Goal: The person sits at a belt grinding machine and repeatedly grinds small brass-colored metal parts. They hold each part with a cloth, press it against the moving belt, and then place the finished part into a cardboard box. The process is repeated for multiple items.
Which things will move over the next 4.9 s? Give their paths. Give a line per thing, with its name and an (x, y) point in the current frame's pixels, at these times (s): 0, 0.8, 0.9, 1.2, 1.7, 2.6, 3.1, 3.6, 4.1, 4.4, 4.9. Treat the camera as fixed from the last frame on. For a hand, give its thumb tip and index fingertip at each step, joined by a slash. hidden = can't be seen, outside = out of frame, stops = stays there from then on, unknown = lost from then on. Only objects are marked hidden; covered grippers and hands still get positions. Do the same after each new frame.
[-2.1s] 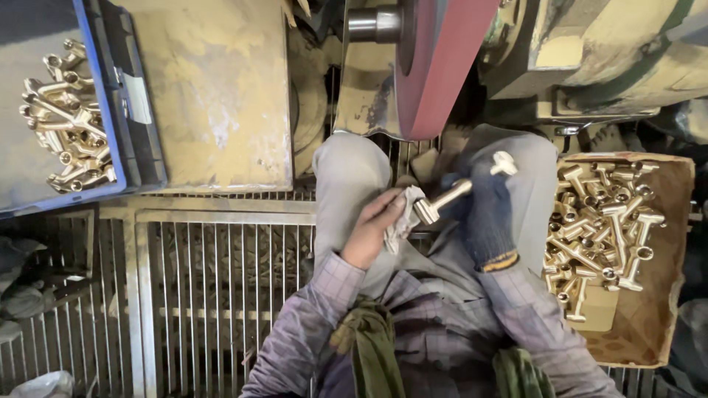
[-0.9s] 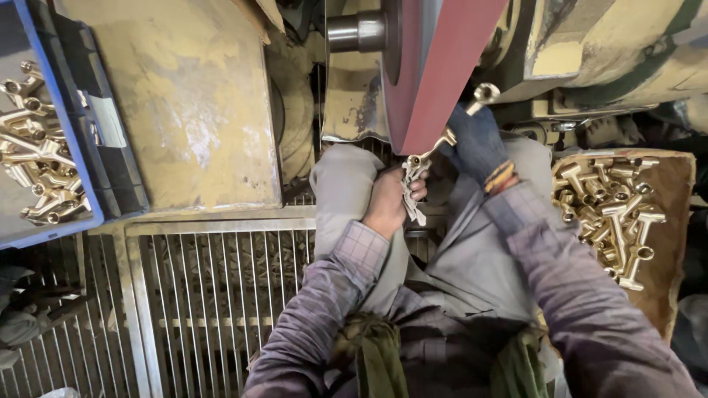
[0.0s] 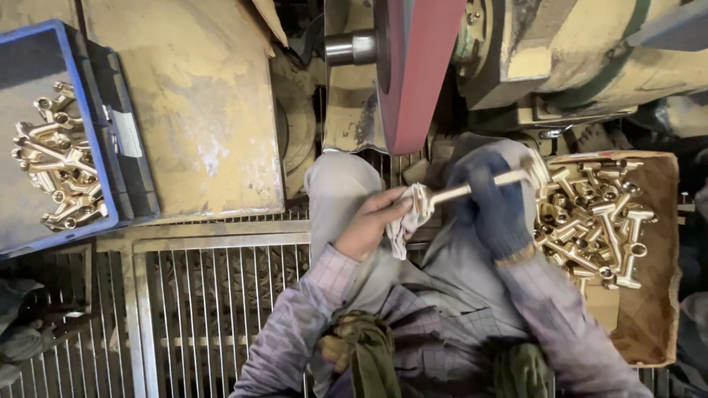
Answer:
brass T-ended fitting piece: (478, 186) (445, 138) (450, 154) (466, 246) (453, 171) (415, 178) (463, 235) (439, 154) (445, 166) (468, 244) (455, 158)
small whitish cloth: (406, 220) (402, 200) (398, 203) (400, 243) (400, 233) (393, 203) (396, 230) (400, 196) (397, 196) (402, 237) (399, 220)
left hand: (407, 202)/(422, 197) (403, 170)/(417, 173) (401, 177)/(415, 178) (410, 223)/(423, 219) (411, 211)/(425, 208) (392, 173)/(407, 184) (406, 204)/(421, 202) (396, 164)/(409, 162) (397, 168)/(409, 165) (409, 205)/(427, 204) (401, 191)/(418, 187)
right hand: (474, 166)/(466, 176) (445, 119)/(441, 140) (452, 143)/(447, 156) (463, 257)/(454, 221) (453, 142)/(447, 164) (431, 166)/(421, 173) (450, 236)/(444, 210) (425, 146)/(432, 136) (451, 152)/(438, 161) (471, 255)/(457, 226) (463, 131)/(457, 159)

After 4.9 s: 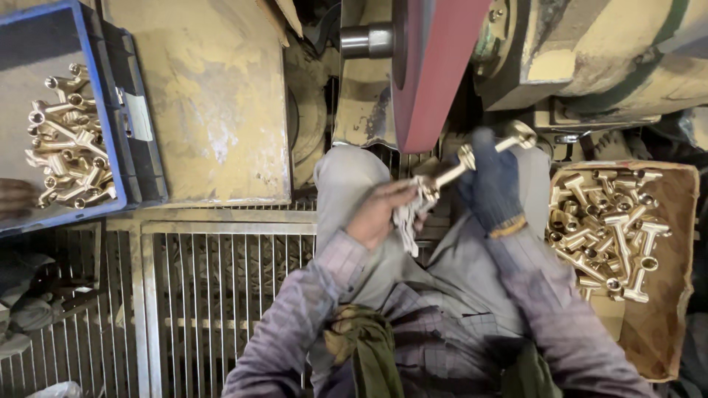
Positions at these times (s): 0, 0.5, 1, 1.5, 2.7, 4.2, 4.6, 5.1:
brass T-ended fitting piece: (470, 159) (457, 124) (473, 224) (191, 203) hidden hidden hidden hidden
brass T-ended fitting piece: hidden hidden hidden hidden hidden hidden (626, 286) (478, 253)
small whitish cloth: (408, 219) (424, 189) (412, 217) (148, 241) (407, 259) (376, 214) (369, 214) (399, 222)
left hand: (412, 190)/(429, 186) (421, 159)/(436, 161) (407, 218)/(415, 194) (152, 236)/(137, 221) (412, 242)/(417, 234) (380, 217)/(388, 195) (377, 199)/(381, 190) (403, 204)/(410, 201)
right hand: (481, 132)/(472, 160) (455, 88)/(447, 113) (485, 223)/(463, 208) (375, 273)/(366, 255) (574, 289)/(573, 280) (482, 275)/(487, 267) (617, 303)/(608, 279) (460, 264)/(461, 239)

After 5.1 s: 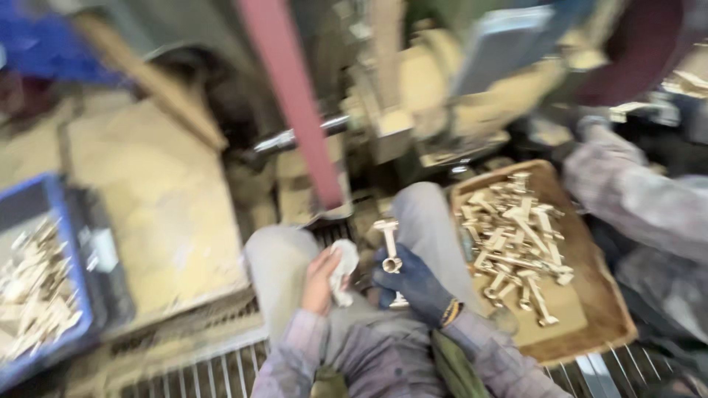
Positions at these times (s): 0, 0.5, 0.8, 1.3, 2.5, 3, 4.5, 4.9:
brass T-ended fitting piece: (392, 261) (358, 261) (352, 243) (349, 239) (349, 238) (342, 241) (352, 260) (350, 242)
small whitish cloth: (343, 269) (331, 252) (331, 236) hidden hidden (324, 234) (329, 252) (331, 227)
left hand: (339, 253)/(347, 250) (347, 249)/(349, 246) (342, 229)/(347, 225) (343, 231)/(349, 232) (337, 229)/(344, 229) (332, 230)/(338, 229) (341, 250)/(345, 244) (340, 224)/(346, 227)
right hand: (380, 274)/(378, 256) (348, 282)/(346, 257) (348, 259)/(348, 242) (335, 238)/(342, 251) (343, 247)/(342, 249) (338, 258)/(340, 243) (340, 276)/(336, 258) (339, 257)/(339, 246)

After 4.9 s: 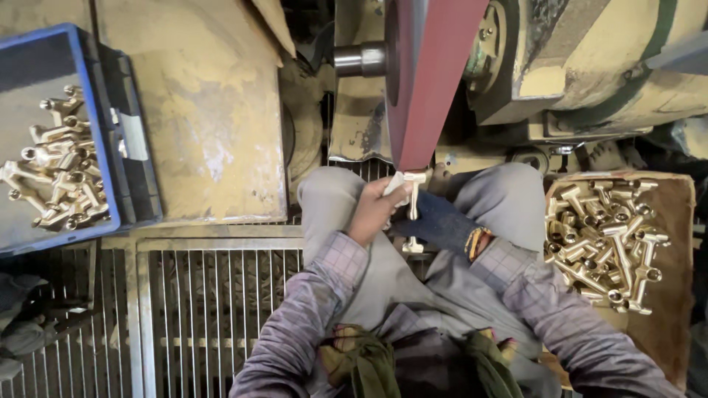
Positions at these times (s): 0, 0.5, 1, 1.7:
brass T-ended fitting piece: (414, 211) (454, 241) (513, 266) (488, 274)
small whitish cloth: (395, 185) (407, 217) (480, 256) (457, 269)
left hand: (408, 187)/(412, 190) (417, 224)/(413, 207) (341, 379)/(366, 338) (314, 335)/(322, 306)
right hand: (397, 227)/(397, 210) (438, 247)/(429, 225) (489, 256)/(479, 238) (471, 269)/(462, 257)

